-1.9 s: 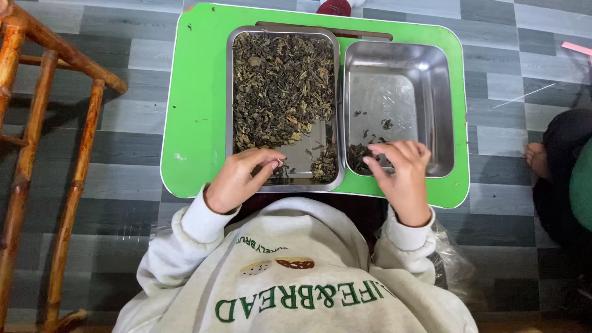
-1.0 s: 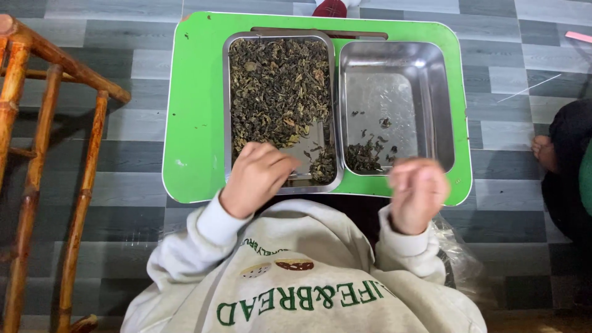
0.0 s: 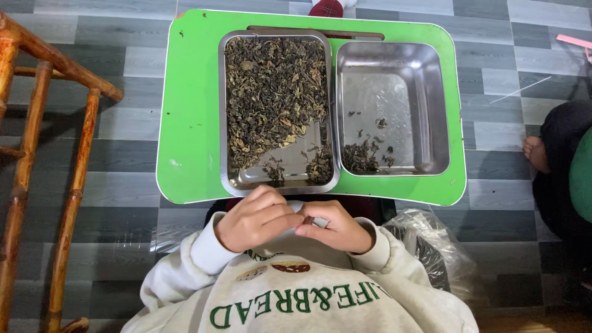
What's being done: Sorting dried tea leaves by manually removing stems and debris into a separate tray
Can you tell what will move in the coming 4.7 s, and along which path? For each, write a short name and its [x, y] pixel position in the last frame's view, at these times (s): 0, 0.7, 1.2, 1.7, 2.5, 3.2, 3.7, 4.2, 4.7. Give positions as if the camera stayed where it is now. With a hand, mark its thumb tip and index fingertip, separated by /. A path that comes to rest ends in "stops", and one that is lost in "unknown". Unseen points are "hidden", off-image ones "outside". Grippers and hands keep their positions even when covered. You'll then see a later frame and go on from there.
left hand: [301, 224]/[300, 222] [265, 168]/[269, 166] [262, 168]/[260, 165] [264, 173]/[261, 170] [264, 171]/[257, 168] [270, 169]/[267, 172] [270, 170]/[271, 170] [258, 173]/[263, 171] [251, 176]/[256, 174]
right hand: [295, 228]/[301, 229] [369, 156]/[373, 141] [366, 166]/[367, 155] [292, 180]/[288, 174] [286, 174]/[289, 174] [380, 157]/[380, 154] [291, 173]/[289, 170] [288, 175]/[289, 172] [303, 164]/[300, 163]

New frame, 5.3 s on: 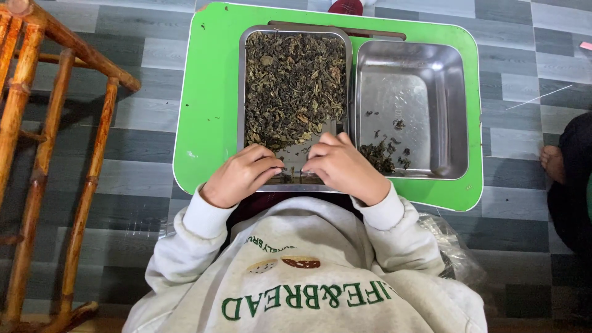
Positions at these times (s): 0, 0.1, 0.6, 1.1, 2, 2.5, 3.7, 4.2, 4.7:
left hand: [279, 170]/[279, 166] [281, 170]/[280, 166] [280, 173]/[281, 170] [295, 165]/[294, 164] [365, 151]/[364, 148] [365, 148]/[357, 138] [262, 173]/[262, 172] [293, 169]/[286, 170] [353, 151]/[371, 155]
right hand: [309, 171]/[308, 172] [306, 174]/[306, 172] [301, 172]/[305, 169] [391, 160]/[389, 155] [417, 165]/[411, 158] [417, 167]/[409, 161] [307, 167]/[311, 164] [350, 164]/[351, 164] [385, 165]/[390, 164]

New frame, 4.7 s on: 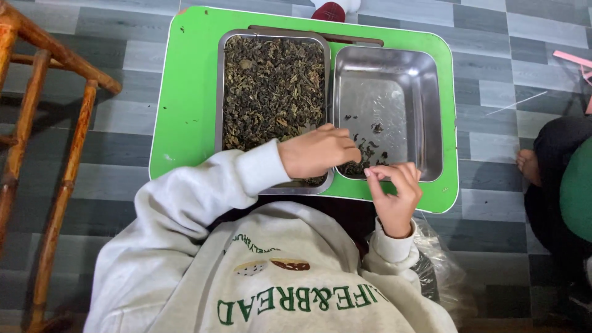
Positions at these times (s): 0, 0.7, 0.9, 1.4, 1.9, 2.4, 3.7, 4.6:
left hand: [334, 157]/[352, 160] [256, 167]/[255, 162] [253, 169]/[252, 165] [258, 165]/[253, 163] [269, 166]/[263, 169] [269, 183]/[268, 179] [235, 179]/[232, 179] [242, 187]/[243, 183]
right hand: [366, 170]/[370, 169] [270, 178]/[272, 178] [273, 179]/[277, 177] [390, 166]/[390, 163] [294, 166]/[284, 165] [283, 178]/[275, 178] [306, 167]/[303, 173] [275, 83]/[270, 77]

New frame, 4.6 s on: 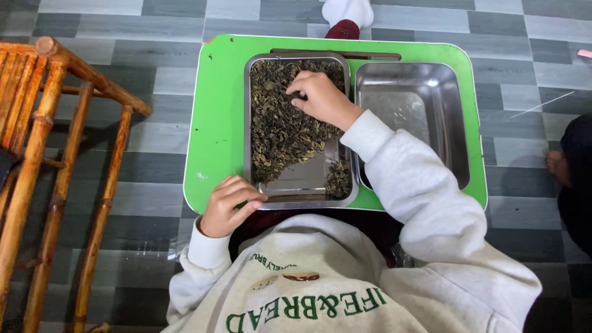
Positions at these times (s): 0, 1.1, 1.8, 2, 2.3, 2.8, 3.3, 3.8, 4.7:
dark tea leaf sprig: [297, 95] [296, 182] [301, 181] [301, 179] [302, 182] [297, 183] [283, 181] [294, 182] [307, 184]
left hand: [264, 203]/[265, 199] [272, 191]/[270, 190] [293, 193]/[289, 180] [294, 192]/[288, 182] [292, 188]/[288, 180] [292, 188]/[289, 180] [286, 184]/[282, 180] [293, 184]/[289, 181] [298, 182]/[298, 182]
right hand: [293, 102]/[287, 96] [298, 180]/[291, 179] [305, 176]/[300, 178] [306, 173]/[301, 172] [306, 191]/[301, 178] [306, 188]/[305, 181] [312, 179]/[310, 177] [394, 176]/[391, 157] [314, 189]/[311, 183]

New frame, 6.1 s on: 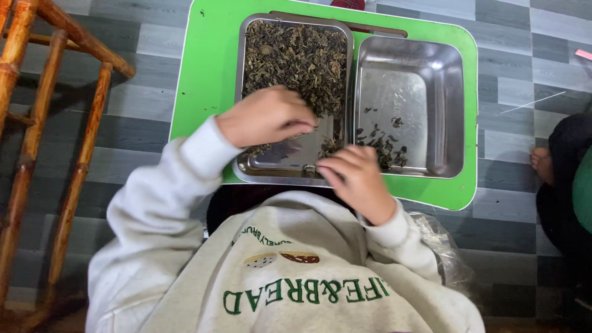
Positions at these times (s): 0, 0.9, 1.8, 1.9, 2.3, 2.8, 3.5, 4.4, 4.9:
pinch of dried tea leaves: hidden hidden hidden hidden hidden hidden [271, 81] [280, 57] [283, 66]
left hand: [315, 128]/[315, 127] [280, 154]/[277, 150] [312, 163]/[317, 158] [310, 159]/[318, 156] [251, 132]/[254, 126] [275, 113]/[280, 94] [283, 98]/[291, 80] [286, 67]/[289, 62] [288, 76]/[290, 69]
right hand: [322, 168]/[320, 166] [375, 151]/[377, 150] [349, 153]/[339, 157] [348, 158]/[342, 160] [341, 154]/[337, 156] [333, 158]/[330, 157] [336, 164]/[332, 159] stops

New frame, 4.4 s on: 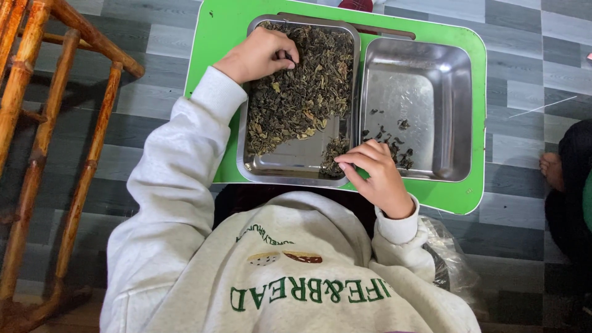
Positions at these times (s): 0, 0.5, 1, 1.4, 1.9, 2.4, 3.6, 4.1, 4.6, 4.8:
pinch of dried tea leaves: [288, 58] [290, 67] [292, 68] [292, 81] [293, 126] [293, 166] [293, 161] stops
left hand: [293, 68]/[297, 64] [295, 77]/[297, 71] [297, 76]/[300, 67] [295, 86]/[299, 79] [300, 172]/[297, 166] [285, 165]/[290, 157] [281, 162]/[281, 158] [282, 156]/[286, 154] [289, 160]/[296, 157] [291, 166]/[296, 158]
right hand: [340, 166]/[335, 159] [341, 165]/[336, 160] [340, 166]/[336, 160] [340, 166]/[336, 161] [329, 165]/[327, 161] [308, 172]/[306, 162] [309, 164]/[309, 163] [313, 165]/[312, 164] [344, 174]/[346, 169] [326, 184]/[325, 174]

